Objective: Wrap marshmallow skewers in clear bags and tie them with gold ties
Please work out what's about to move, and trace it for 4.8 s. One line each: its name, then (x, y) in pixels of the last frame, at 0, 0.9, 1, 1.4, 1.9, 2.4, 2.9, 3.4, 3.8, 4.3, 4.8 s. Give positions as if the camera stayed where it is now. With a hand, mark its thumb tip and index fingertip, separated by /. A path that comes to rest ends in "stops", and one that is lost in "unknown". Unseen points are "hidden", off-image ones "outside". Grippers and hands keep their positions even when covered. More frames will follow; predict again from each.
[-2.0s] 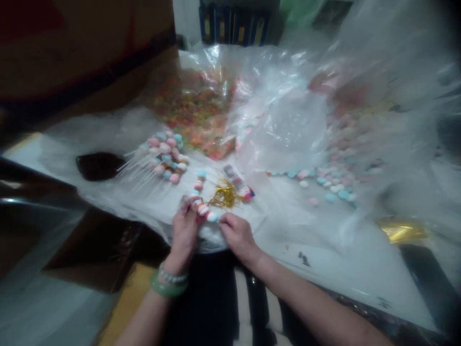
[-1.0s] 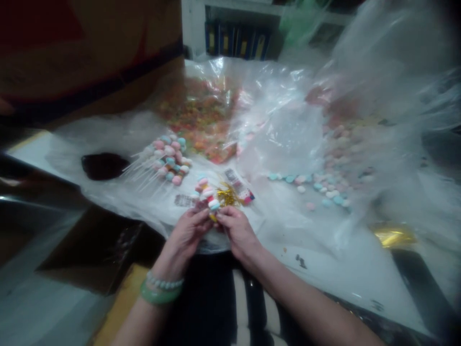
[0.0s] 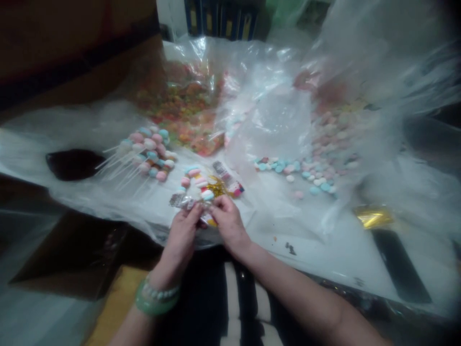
pastel marshmallow skewer: (204, 189) (200, 200) (199, 201) (199, 204) (197, 210) (198, 209) (198, 210) (193, 208) (197, 208) (194, 209) (198, 206)
clear printed candy bag: (190, 206) (173, 204) (173, 205) (172, 200) (171, 202) (178, 199) (178, 200) (169, 197) (173, 195) (175, 194) (185, 193)
left hand: (206, 202)/(204, 205) (170, 195)/(174, 196) (168, 194)/(173, 194) (166, 193)/(166, 195) (174, 190)/(174, 194) (187, 197)/(187, 193) (186, 193)/(190, 199) (176, 189)/(185, 191) (186, 192)/(192, 197) (182, 188)/(192, 191) (194, 194)/(204, 201)
right hand: (209, 207)/(214, 209) (224, 217)/(218, 222) (225, 218)/(216, 223) (227, 221)/(213, 221) (224, 221)/(212, 223) (215, 228)/(217, 227) (218, 223)/(212, 227) (215, 225)/(206, 227) (214, 226)/(212, 225) (210, 229)/(205, 235) (214, 224)/(213, 226)

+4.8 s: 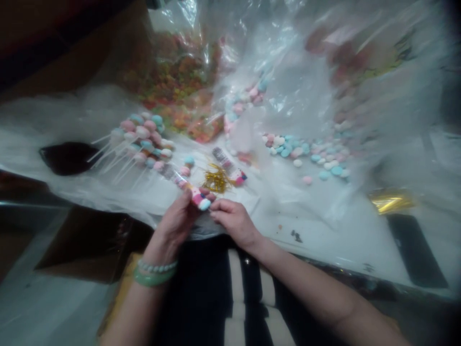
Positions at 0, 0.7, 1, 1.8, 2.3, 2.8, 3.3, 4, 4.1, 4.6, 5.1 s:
pastel marshmallow skewer: (196, 197) (197, 196) (193, 197) (181, 192) (173, 192) (179, 191) (189, 181) (183, 186) (175, 190) (214, 187) (168, 178)
clear printed candy bag: (181, 184) (189, 191) (184, 192) (174, 189) (163, 185) (172, 187) (188, 180) (181, 185) (174, 189) (214, 187) (167, 176)
left hand: (190, 185)/(202, 191) (188, 179)/(199, 185) (185, 180)/(193, 187) (170, 176)/(185, 179) (154, 174)/(159, 177) (172, 173)/(175, 178) (217, 196)/(213, 193) (209, 190)/(213, 190) (208, 193)/(212, 189) (211, 209)/(211, 224) (171, 196)/(172, 202)
right hand: (214, 216)/(213, 217) (215, 211)/(213, 214) (217, 209)/(214, 214) (212, 211)/(208, 217) (209, 216)/(208, 219) (210, 217)/(209, 219) (219, 207)/(208, 199) (204, 205)/(202, 212) (203, 203)/(204, 209) (199, 200)/(203, 189) (200, 168)/(197, 171)

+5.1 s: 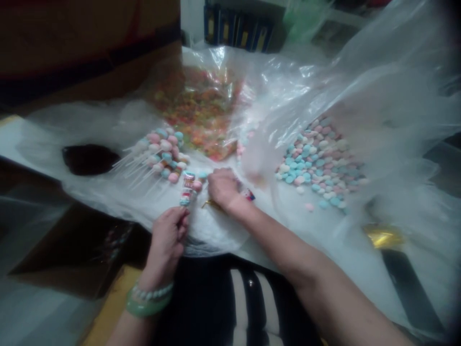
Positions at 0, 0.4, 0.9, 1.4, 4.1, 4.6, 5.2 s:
pastel marshmallow skewer: (187, 189) (200, 188) (198, 188) (190, 186) hidden (231, 243) (182, 268)
clear printed candy bag: (187, 187) (200, 186) (198, 186) (190, 184) hidden (232, 245) (182, 268)
gold twist tie: hidden hidden hidden (201, 208) hidden (207, 215) hidden
left hand: (188, 207)/(187, 213) (205, 205)/(200, 213) (198, 206)/(199, 211) (198, 205)/(197, 207) (202, 246)/(197, 255) (200, 213)/(202, 216) unknown
right hand: (213, 183)/(210, 185) (205, 202)/(205, 205) (215, 186)/(213, 188) (207, 195)/(211, 199) (214, 252)/(212, 261) (213, 221)/(218, 231) (193, 279)/(199, 277)

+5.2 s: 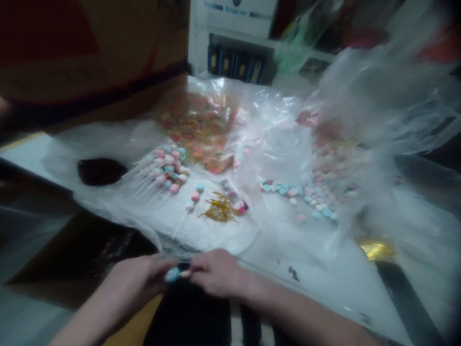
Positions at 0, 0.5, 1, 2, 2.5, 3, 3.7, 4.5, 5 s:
pastel marshmallow skewer: (195, 197) (195, 197) (195, 197) (198, 197) (189, 232) (192, 235) (198, 230) (201, 228) (198, 226)
clear printed candy bag: (234, 197) (234, 199) (233, 201) (155, 228) (154, 219) (158, 216) (174, 215) (181, 211) (179, 209)

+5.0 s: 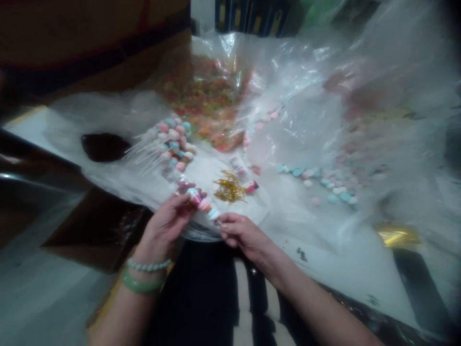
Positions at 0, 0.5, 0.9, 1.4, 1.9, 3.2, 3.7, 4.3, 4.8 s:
pastel marshmallow skewer: (204, 204) (206, 207) (204, 208) (207, 206) (210, 206) (206, 209) (208, 204) (200, 198) (208, 195)
clear printed candy bag: (184, 186) (184, 190) (184, 191) (186, 190) (188, 193) (189, 201) (200, 200) (199, 198) (206, 195)
left hand: (194, 194)/(192, 187) (197, 190)/(195, 192) (193, 189)/(196, 192) (193, 186)/(196, 190) (196, 193)/(195, 194) (193, 188)/(195, 188) (204, 188)/(210, 196) (210, 191)/(211, 198) (222, 197)/(225, 202)
right hand: (219, 229)/(218, 225) (222, 229)/(223, 227) (225, 227)/(219, 233) (226, 224)/(221, 229) (226, 225)/(228, 223) (226, 225)/(225, 225) (225, 222)/(223, 226) (228, 218)/(220, 209) (226, 217)/(216, 218)

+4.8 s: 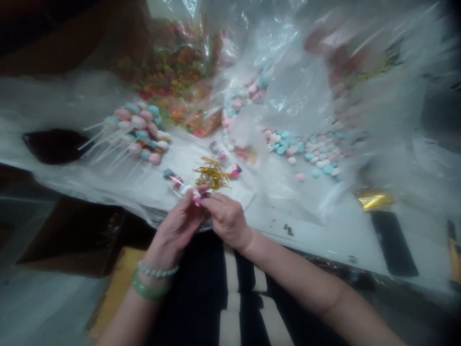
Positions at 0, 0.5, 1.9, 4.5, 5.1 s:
pastel marshmallow skewer: (183, 187) (176, 189) (171, 176) (188, 232) hidden
clear printed candy bag: (183, 187) (176, 189) (171, 174) (188, 232) hidden
left hand: (200, 187)/(205, 192) (202, 188)/(209, 187) (174, 193)/(176, 198) unknown
right hand: (208, 207)/(198, 209) (197, 203)/(197, 212) (210, 151)/(206, 155) (193, 222)/(198, 228) (229, 166)/(228, 157)

